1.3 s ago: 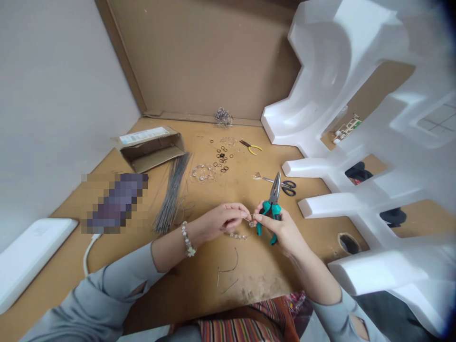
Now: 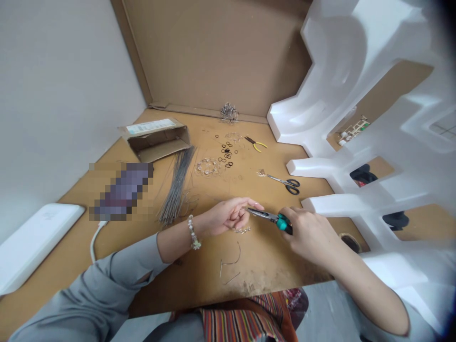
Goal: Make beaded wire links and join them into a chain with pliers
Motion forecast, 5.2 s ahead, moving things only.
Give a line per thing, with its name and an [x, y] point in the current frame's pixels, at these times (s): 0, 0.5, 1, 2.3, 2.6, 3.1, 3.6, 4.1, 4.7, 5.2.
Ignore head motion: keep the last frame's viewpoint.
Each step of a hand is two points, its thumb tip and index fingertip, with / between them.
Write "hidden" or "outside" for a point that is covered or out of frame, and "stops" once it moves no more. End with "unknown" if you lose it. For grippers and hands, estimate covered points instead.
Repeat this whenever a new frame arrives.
left hand: [248, 198]/[262, 211] [248, 194]/[263, 211] [248, 194]/[264, 213] [247, 193]/[264, 216] [244, 190]/[262, 211] [245, 191]/[263, 213] [245, 195]/[264, 216] [246, 195]/[265, 218] [255, 212]/[268, 218] [254, 216]/[269, 219]

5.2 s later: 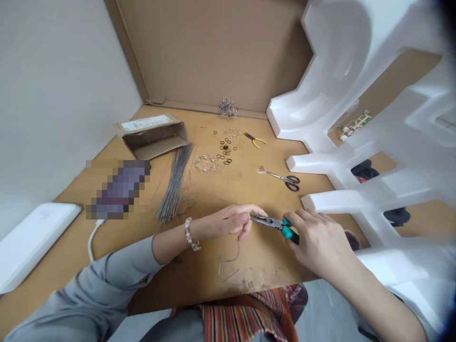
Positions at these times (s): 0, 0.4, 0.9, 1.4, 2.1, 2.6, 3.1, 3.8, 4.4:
teal-handled long-nose pliers: [282, 225] [284, 226] [284, 227] [291, 220] [270, 207] [286, 204] stops
beaded wire loop: [248, 221] [246, 222] [247, 222] [240, 211] [246, 214] [244, 198] [236, 201] stops
left hand: [252, 214]/[268, 216] [251, 212]/[268, 219] [250, 212]/[268, 220] [242, 196]/[252, 197] [242, 198]/[245, 202] [238, 184]/[239, 189] [240, 188]/[240, 191] [238, 186]/[238, 191] [241, 189]/[242, 194]
right hand: [292, 230]/[289, 224] [292, 230]/[289, 224] [292, 232]/[291, 230] [292, 230]/[288, 219] [267, 208]/[270, 197] [247, 190]/[243, 193] [242, 195]/[240, 197] [249, 193]/[247, 193] [247, 193]/[246, 196]

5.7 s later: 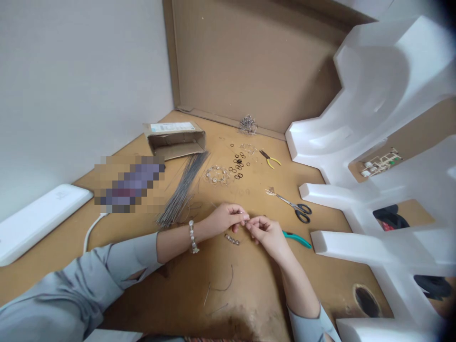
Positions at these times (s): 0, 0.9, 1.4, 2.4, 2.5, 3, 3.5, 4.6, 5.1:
teal-handled long-nose pliers: [290, 236] [290, 236] [290, 236] [290, 236] [290, 236] [290, 236] [290, 236] [281, 238] [287, 236]
beaded wire loop: [234, 234] [229, 252] stops
left hand: [249, 217]/[246, 222] [227, 202]/[228, 207] [253, 217]/[251, 215] [248, 228]/[246, 231] [247, 224]/[246, 229] [256, 221]/[253, 220] [256, 217]/[254, 217] [253, 211]/[248, 212] [255, 219]/[251, 220]
right hand: [246, 225]/[246, 227] [253, 219]/[251, 224] [253, 222]/[247, 224] [255, 230]/[255, 239] [255, 228]/[253, 235] [259, 226]/[259, 226] [260, 226]/[260, 228] [288, 248]/[289, 237] [292, 239]/[293, 224]

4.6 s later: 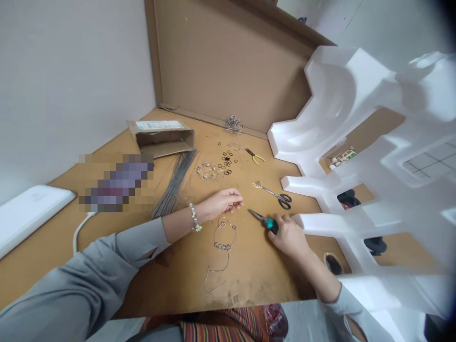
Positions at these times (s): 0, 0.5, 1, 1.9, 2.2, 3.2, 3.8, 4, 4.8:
teal-handled long-nose pliers: [268, 222] [273, 218] [272, 218] [276, 223] [279, 225] [292, 209] [273, 221] stops
short thin wire piece: [243, 203] [247, 210] [244, 211] [247, 215] [252, 218] [250, 211] [244, 216] stops
left hand: [244, 199]/[240, 201] [246, 205]/[243, 206] [246, 206]/[243, 208] [250, 212]/[246, 212] [252, 216]/[249, 217] [246, 210]/[241, 213] stops
right hand: [274, 229]/[275, 221] [278, 219]/[278, 208] [277, 218]/[276, 209] [283, 231]/[283, 230] [288, 235]/[291, 237] [294, 214]/[296, 199] [282, 221]/[276, 209] stops

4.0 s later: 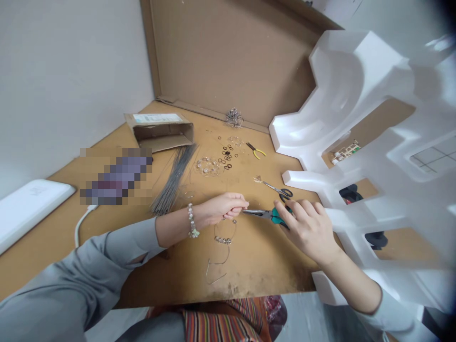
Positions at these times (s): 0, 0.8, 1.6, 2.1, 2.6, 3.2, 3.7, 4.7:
teal-handled long-nose pliers: [272, 216] [271, 216] [271, 217] [274, 218] [270, 221] [287, 228] [307, 271] [278, 217]
short thin wire piece: [244, 211] [243, 211] [242, 211] [247, 199] [250, 201] [250, 196] [250, 198] [252, 201]
left hand: [250, 205]/[242, 207] [249, 206]/[240, 208] [250, 206]/[241, 209] [248, 198]/[244, 201] [251, 199]/[245, 204] [250, 198]/[247, 204] [251, 195]/[246, 201] [253, 204]/[245, 208]
right hand: [282, 216]/[276, 204] [282, 217]/[275, 204] [279, 220]/[278, 208] [278, 221]/[276, 206] [274, 224]/[272, 209] [291, 227]/[291, 208] [304, 246]/[294, 233] [288, 214]/[283, 205]

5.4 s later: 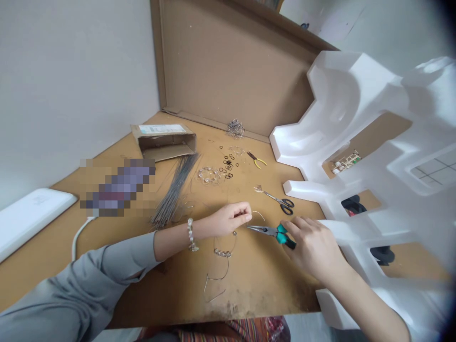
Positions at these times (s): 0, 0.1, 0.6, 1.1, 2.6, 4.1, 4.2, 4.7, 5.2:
teal-handled long-nose pliers: [277, 233] [277, 234] [275, 235] [265, 226] [278, 223] stops
beaded wire loop: [224, 245] [224, 245] [224, 245] [224, 245] [224, 245] [239, 210] [239, 209] [243, 209] [245, 212]
short thin wire piece: [256, 213] [256, 220] [248, 206] hidden hidden hidden hidden hidden hidden
left hand: [253, 217]/[246, 223] [253, 223]/[245, 229] [249, 208]/[242, 211] [249, 216]/[242, 218] [224, 229]/[227, 224] [233, 186]/[231, 187] [232, 187]/[230, 188] [239, 190]/[237, 191] [244, 202]/[242, 202]
right hand: [287, 235]/[285, 231] [290, 241]/[288, 240] [276, 242]/[280, 237] [264, 226]/[265, 218] [238, 225]/[234, 228] [241, 214]/[240, 213] [243, 212]/[243, 212] [252, 207]/[247, 207] [252, 209]/[248, 209]

